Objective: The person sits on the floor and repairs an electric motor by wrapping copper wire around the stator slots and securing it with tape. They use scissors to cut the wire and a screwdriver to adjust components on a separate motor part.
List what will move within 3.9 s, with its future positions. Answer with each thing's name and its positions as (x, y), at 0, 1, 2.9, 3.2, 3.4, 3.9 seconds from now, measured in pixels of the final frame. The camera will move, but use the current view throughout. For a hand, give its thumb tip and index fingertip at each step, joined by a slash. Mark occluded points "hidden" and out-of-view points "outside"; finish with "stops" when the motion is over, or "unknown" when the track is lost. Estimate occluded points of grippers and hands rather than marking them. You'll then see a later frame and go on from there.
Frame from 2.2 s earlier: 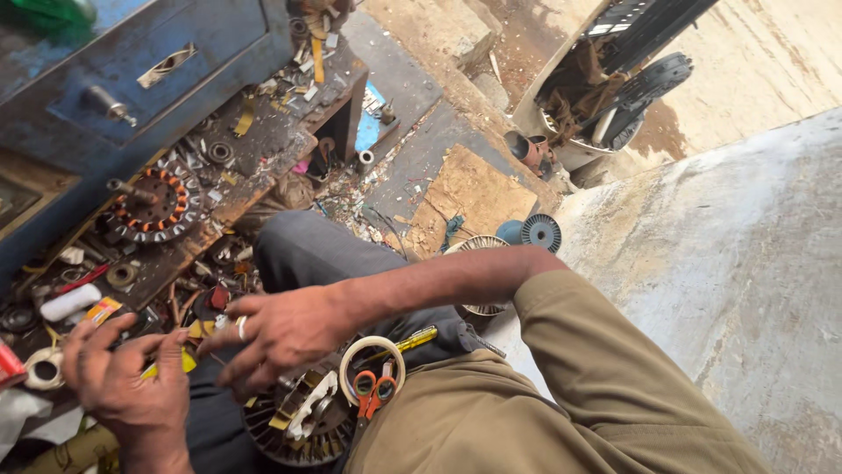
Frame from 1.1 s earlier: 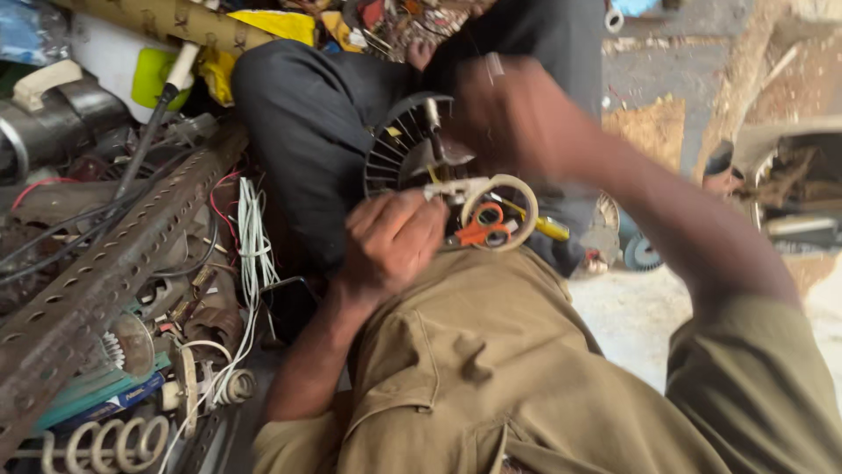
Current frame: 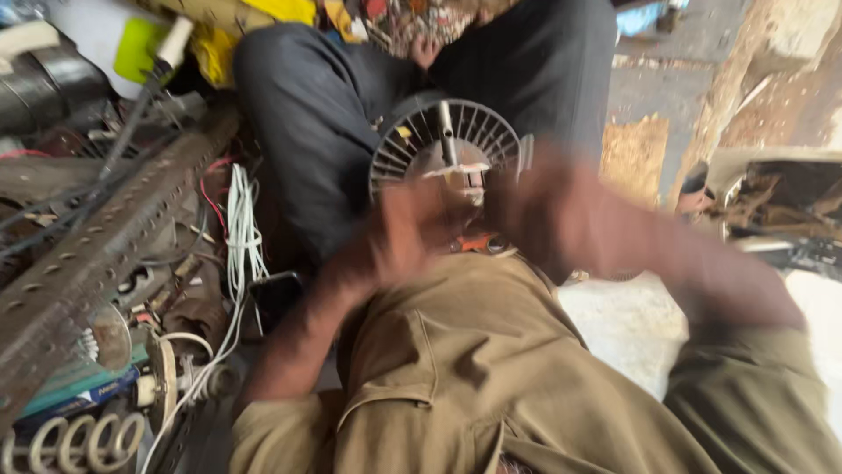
left hand: (464, 191)/(465, 178) (448, 213)/(438, 199) (446, 220)/(444, 210) (460, 210)/(461, 203) (444, 213)/(447, 207) (448, 207)/(449, 202)
right hand: (480, 228)/(478, 217) (609, 226)/(603, 209) (483, 37)/(479, 36) (505, 67)/(507, 32) (491, 194)/(504, 184) (467, 206)/(478, 196)

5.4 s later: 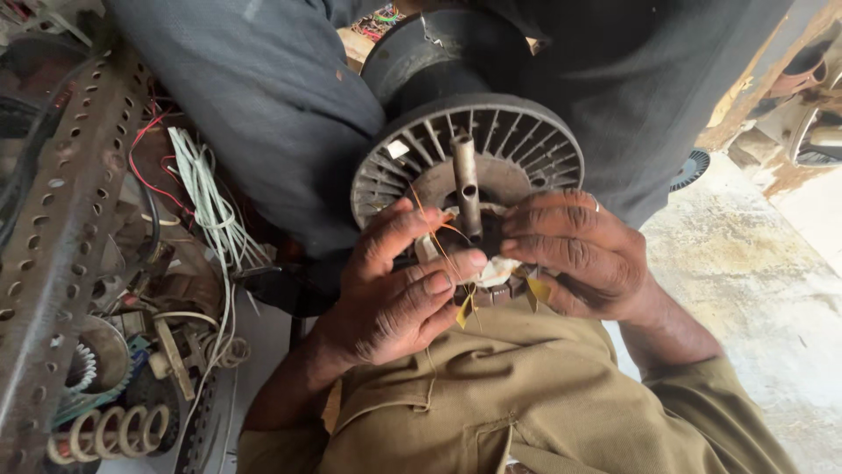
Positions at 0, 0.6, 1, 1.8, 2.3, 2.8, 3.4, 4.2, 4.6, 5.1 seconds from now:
motor stator with metal shaft: (479, 263) (488, 247) (485, 258) (488, 259) (466, 269) (506, 310) (467, 255) (486, 246) (477, 271) (477, 271)
thin copper wire: (439, 234) (432, 191) (479, 224) (482, 204) (575, 137) (469, 139) (560, 79) hidden hidden hidden
left hand: (471, 298)/(453, 268) (474, 359)/(462, 242) (463, 177)/(471, 165) (471, 229)/(458, 218) (481, 302)/(477, 299) (499, 310)/(496, 314) (479, 282)/(482, 279) (473, 269)/(459, 280) (491, 212)/(481, 204) (505, 222)/(492, 205)
right hand: (517, 280)/(511, 244) (558, 295)/(526, 240) (541, 267)/(502, 261) (509, 156)/(517, 145) (527, 243)/(512, 237) (554, 283)/(549, 282) (523, 207)/(512, 203) (525, 144)/(515, 148) (559, 234)/(547, 215) (556, 276)/(552, 267)

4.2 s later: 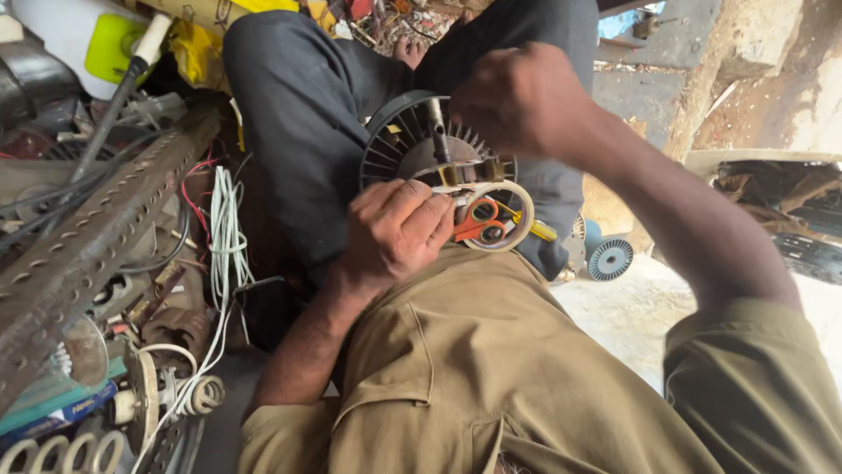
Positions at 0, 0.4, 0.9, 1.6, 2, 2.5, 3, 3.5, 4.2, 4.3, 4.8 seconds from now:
motor stator with metal shaft: (457, 174) (452, 177) (452, 177) (454, 172) (458, 168) (458, 168) (458, 168) (458, 168) (468, 156) stops
thin copper wire: hidden hidden hidden (468, 35) (445, 67) (448, 63) (451, 59) (432, 65) (405, 72) (405, 72) hidden
left hand: (450, 204)/(440, 203) (457, 142)/(450, 131) (465, 125)/(456, 116) (452, 215)/(450, 206) (474, 165)/(466, 150) (485, 160)/(464, 145) (477, 121)/(470, 107) (485, 120)/(470, 102) (457, 165)/(458, 153) (455, 165)/(458, 150) (461, 161)/(465, 143)
right hand: (472, 118)/(466, 115) (510, 214)/(499, 199) (512, 226)/(507, 217) (468, 145)/(464, 143) (501, 220)/(493, 206) (499, 221)/(496, 221) (520, 212)/(520, 206) (521, 229)/(522, 218) (483, 154)/(493, 142) (482, 153)/(491, 140) (476, 165)/(478, 134)

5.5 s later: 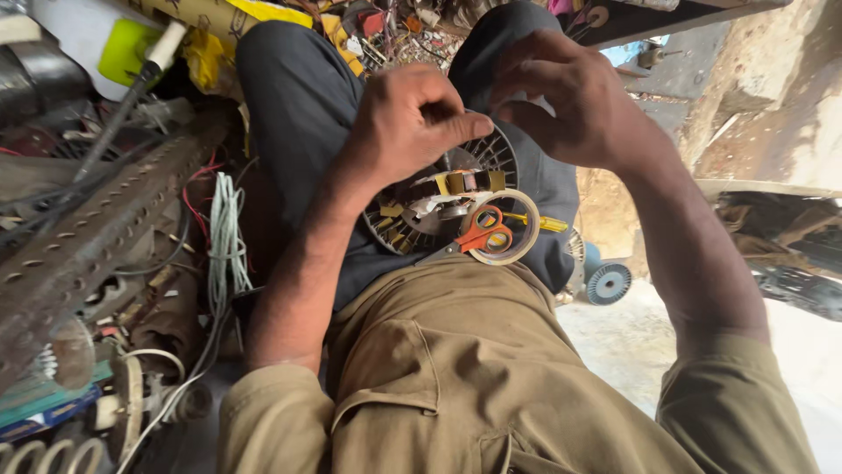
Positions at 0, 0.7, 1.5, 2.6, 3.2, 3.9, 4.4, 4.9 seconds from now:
motor stator with metal shaft: (454, 187) (441, 173) (449, 181) stops
thin copper wire: hidden (515, 39) hidden (491, 33) hidden hidden hidden hidden
left hand: (481, 127)/(449, 123) (470, 220)/(467, 199) (432, 217)/(424, 211) (426, 193)/(411, 196) (469, 158)/(455, 147) (466, 137)/(449, 125) (486, 131)/(468, 116) (496, 122)/(481, 112)
right hand: (498, 117)/(488, 99) (480, 181)/(473, 170) (468, 139)/(463, 132) (481, 112)/(474, 104) (513, 107)/(510, 99) (515, 240)/(520, 237) (528, 233)/(536, 225) (528, 192)/(527, 189)

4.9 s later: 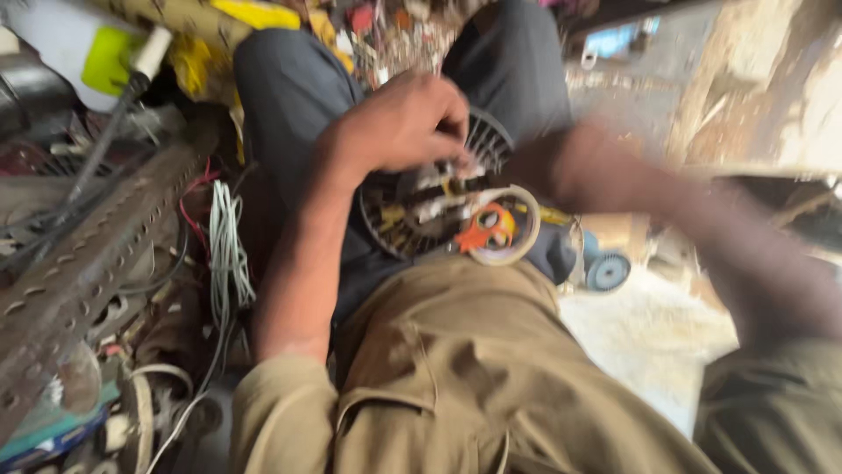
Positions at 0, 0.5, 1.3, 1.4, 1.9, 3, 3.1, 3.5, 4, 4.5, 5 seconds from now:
motor stator with metal shaft: (450, 191) (450, 191) (454, 189) (479, 181) (479, 181) (479, 181) (479, 181) (467, 183) (462, 187) (480, 179) (480, 179)
thin copper wire: hidden hidden hidden (513, 25) hidden (504, 33) (502, 35) (495, 43) (492, 63) (527, 61) (481, 96)
left hand: (501, 126)/(485, 117) (490, 163)/(470, 141) (446, 215)/(444, 206) (433, 204)/(427, 196) (446, 220)/(432, 212) (449, 213)/(442, 209) (471, 163)/(458, 156) (460, 232)/(455, 222) (465, 233)/(457, 225) (481, 223)/(478, 213) (465, 171)/(455, 166)
right hand: (531, 191)/(530, 188) (525, 172)/(505, 166) (484, 177)/(479, 172) (484, 113)/(479, 108) (476, 132)/(473, 123) (477, 131)/(472, 128) (503, 96)/(502, 92) (484, 165)/(484, 159) (496, 200)/(495, 186) (506, 226)/(506, 219) (516, 251)/(542, 245)

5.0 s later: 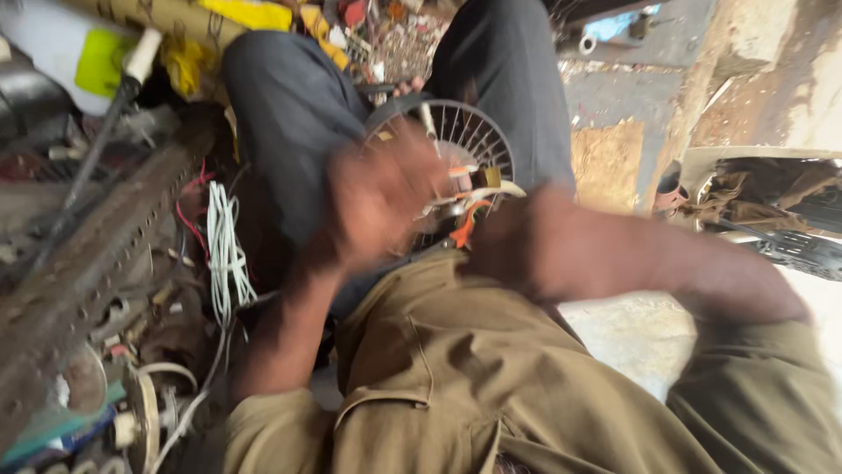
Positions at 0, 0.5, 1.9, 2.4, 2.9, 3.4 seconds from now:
thin copper wire: (463, 96) (421, 129) hidden (447, 70) hidden hidden
left hand: (448, 171)/(438, 166) (472, 160)/(462, 151) (468, 198)/(459, 183) (466, 142)/(454, 132) (472, 141)/(461, 130) (372, 178)/(362, 180)
right hand: (504, 246)/(529, 240) (514, 254)/(519, 245) (508, 239)/(509, 231) (515, 244)/(513, 240) (519, 253)/(513, 243) (521, 137)/(545, 78)

